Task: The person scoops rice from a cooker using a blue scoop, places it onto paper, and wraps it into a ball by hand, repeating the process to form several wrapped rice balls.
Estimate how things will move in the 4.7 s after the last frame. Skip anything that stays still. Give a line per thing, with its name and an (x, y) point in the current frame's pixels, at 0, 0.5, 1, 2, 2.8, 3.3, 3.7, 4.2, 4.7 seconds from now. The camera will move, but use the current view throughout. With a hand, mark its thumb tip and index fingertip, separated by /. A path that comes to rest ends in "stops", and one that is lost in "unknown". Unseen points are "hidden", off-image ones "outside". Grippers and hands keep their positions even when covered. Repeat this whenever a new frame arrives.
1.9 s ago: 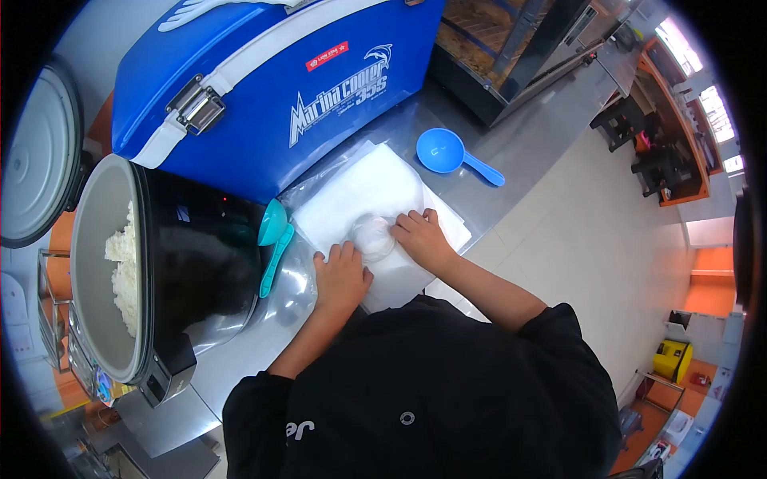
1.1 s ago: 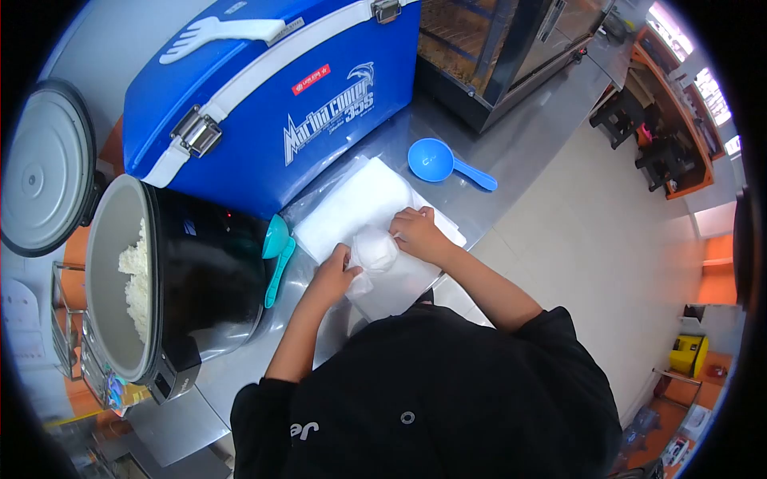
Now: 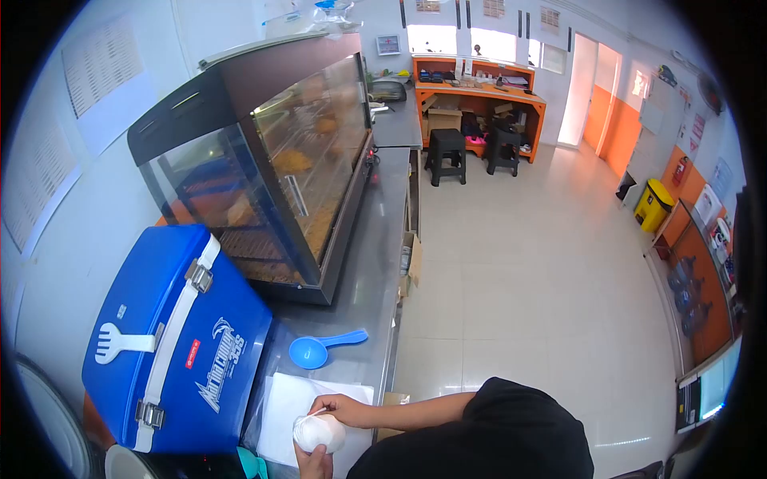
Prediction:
blue plastic scoop: (310, 352) (310, 352) (310, 352) (350, 328) (316, 452) (345, 383) (325, 452) (333, 391) (348, 358)
rice ball with white paper wrapper: (319, 433) (339, 389) (369, 300) stops
white wrapping paper sheet: hidden hidden (259, 426) (252, 417) (253, 456) (261, 454) (267, 448) (262, 443) (315, 430)
left hand: (320, 443)/(306, 426) (350, 397)/(321, 379) (272, 464)/(256, 458) (273, 442)/(253, 437) (297, 458)/(288, 457) (313, 449)/(304, 452) (322, 447)/(313, 443) (318, 444)/(303, 439) (321, 457)/(314, 444)
right hand: (317, 416)/(309, 415) (343, 404)/(327, 375) (360, 297)/(366, 283) (372, 356)/(371, 356) (354, 472)/(341, 477) (339, 422)/(334, 417) (347, 473)/(338, 468) (348, 425)/(345, 409) (351, 394)/(351, 386)

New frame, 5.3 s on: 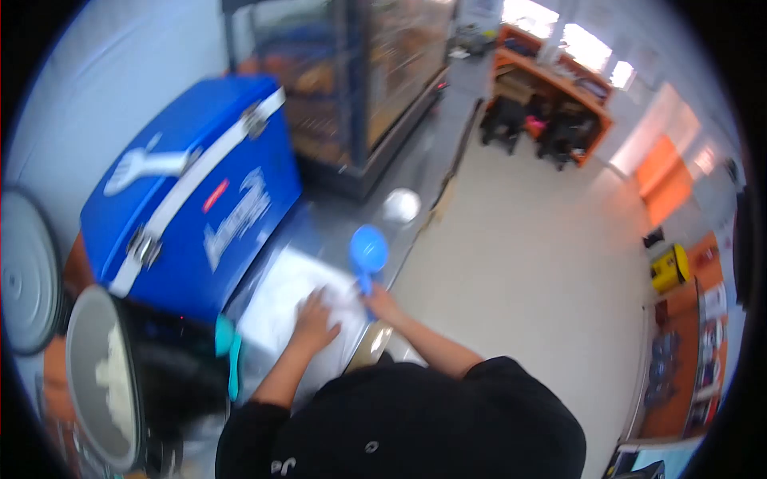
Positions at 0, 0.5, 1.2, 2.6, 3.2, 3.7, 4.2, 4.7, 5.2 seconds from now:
blue plastic scoop: (368, 251) (366, 254) (367, 249) (388, 232) (369, 239) (359, 247) (361, 246) (375, 233) (333, 219)
white wrapping paper sheet: (309, 319) (318, 316) (323, 317) (325, 314) (317, 314) (313, 312) (308, 305) (293, 315) (293, 315)
left hand: (337, 325)/(329, 302) (321, 291)/(307, 282) (340, 292)/(319, 263) (342, 286)/(326, 262) (327, 282)/(306, 259) (273, 274)/(257, 269) (291, 270)/(280, 253) (295, 302)/(283, 282) unknown
right hand: (359, 294)/(359, 286) (362, 295)/(358, 282) (369, 290)/(359, 281) (351, 283)/(349, 280) (348, 279)/(345, 276) (345, 284)/(343, 282) (343, 285)/(342, 285) (353, 275)/(353, 268) (322, 251)/(322, 245)

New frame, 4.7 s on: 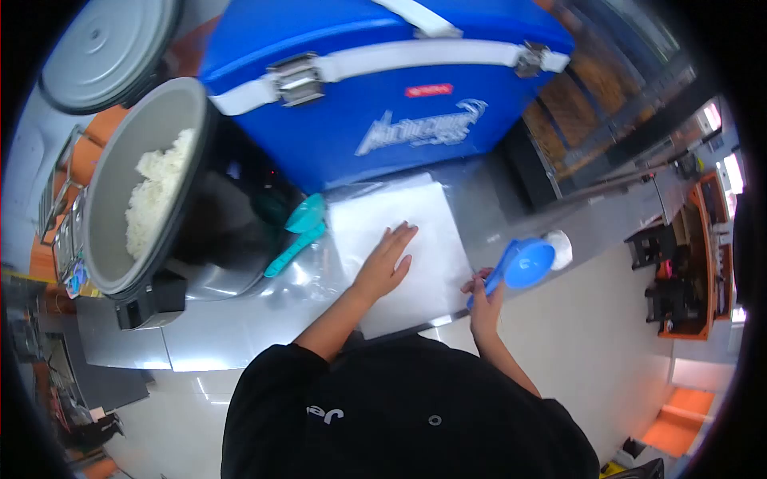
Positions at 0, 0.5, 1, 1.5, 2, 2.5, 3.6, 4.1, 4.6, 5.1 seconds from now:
blue plastic scoop: (526, 263) (531, 245) (144, 166) (169, 189) (139, 204) (159, 219) (169, 230) (161, 207) (165, 255) (140, 260)
scooped portion of white rice: hidden hidden hidden hidden hidden hidden hidden (161, 236) (161, 273) (136, 274)
right hand: (476, 277)/(480, 269) (492, 258)/(491, 246) (155, 138)/(140, 131) (171, 160)/(168, 165) (142, 165)/(135, 180) (158, 194)/(162, 201) (174, 198)/(174, 204) (168, 179)/(163, 185) (177, 232)/(177, 224) (150, 245)/(155, 231)

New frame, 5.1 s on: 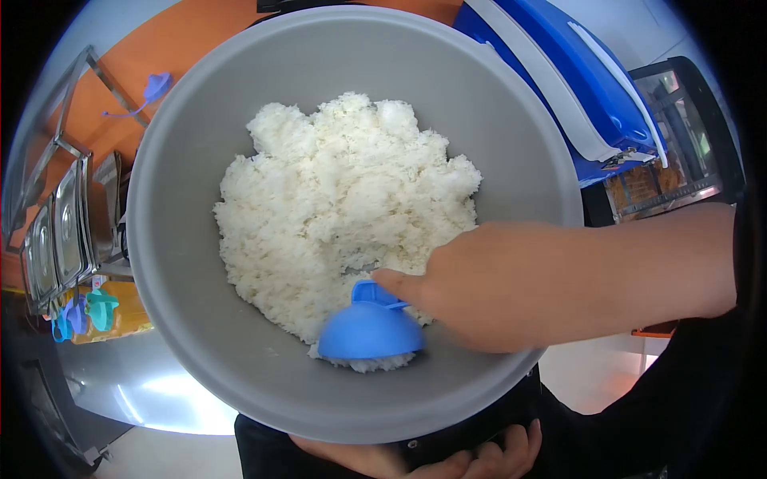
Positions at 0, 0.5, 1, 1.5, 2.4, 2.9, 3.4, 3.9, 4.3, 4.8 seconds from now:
blue plastic scoop: (370, 329) (342, 344) (302, 320) (260, 263) (267, 238) (269, 304) (547, 93) (636, 264) (570, 270) (542, 278)
scooped portion of white rice: (370, 360) (358, 382) (309, 345) (271, 262) (257, 237) (266, 296) (459, 42) (626, 248) (558, 266) hidden
left hand: (487, 438)/(525, 431) (503, 458)/(527, 435) (480, 445)/(510, 431) (504, 455)/(521, 441) (492, 446)/(517, 434) (496, 443)/(517, 431) (488, 454)/(502, 451) (477, 339)/(488, 335) (508, 297)/(520, 280) (509, 290)/(518, 273)
right hand: (468, 304)/(398, 268) (465, 323)/(390, 279) (394, 316)/(349, 269) (340, 263)/(315, 246) (330, 237)/(338, 229) (353, 306)/(331, 264) (612, 253)/(563, 249) (637, 313)/(623, 309) (580, 299)/(568, 283) (557, 300)/(557, 276)

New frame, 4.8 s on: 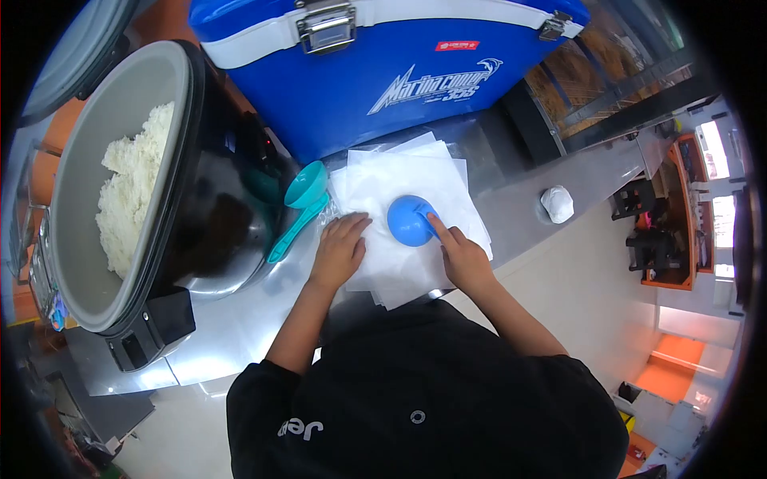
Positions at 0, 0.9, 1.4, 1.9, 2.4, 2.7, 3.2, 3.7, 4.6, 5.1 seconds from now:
blue plastic scoop: (412, 220) (407, 216) (437, 208) (435, 224) (416, 218) (409, 218) (408, 218) (436, 197) (529, 170) (529, 170)
white wrapping paper sheet: (405, 239) (405, 239) (405, 239) (406, 227) (406, 222) (406, 222) (406, 222) (406, 222) (407, 218) (410, 227)
left hand: (362, 239)/(369, 217) (372, 195)/(381, 180) (380, 213)/(391, 204) (476, 260)/(483, 250) (479, 261)/(484, 256) (477, 255)/(487, 236) (473, 263)/(480, 249) (384, 232)/(387, 211) (473, 267)/(480, 237) (395, 271)/(407, 264)
right hand: (447, 248)/(431, 216) (426, 236)/(421, 204) (455, 219)/(457, 190) (464, 227)/(446, 210) (449, 225)/(422, 214) (427, 222)/(423, 208) (434, 215)/(421, 205) (460, 207)/(447, 178) (475, 261)/(472, 247) (488, 254)/(486, 248)

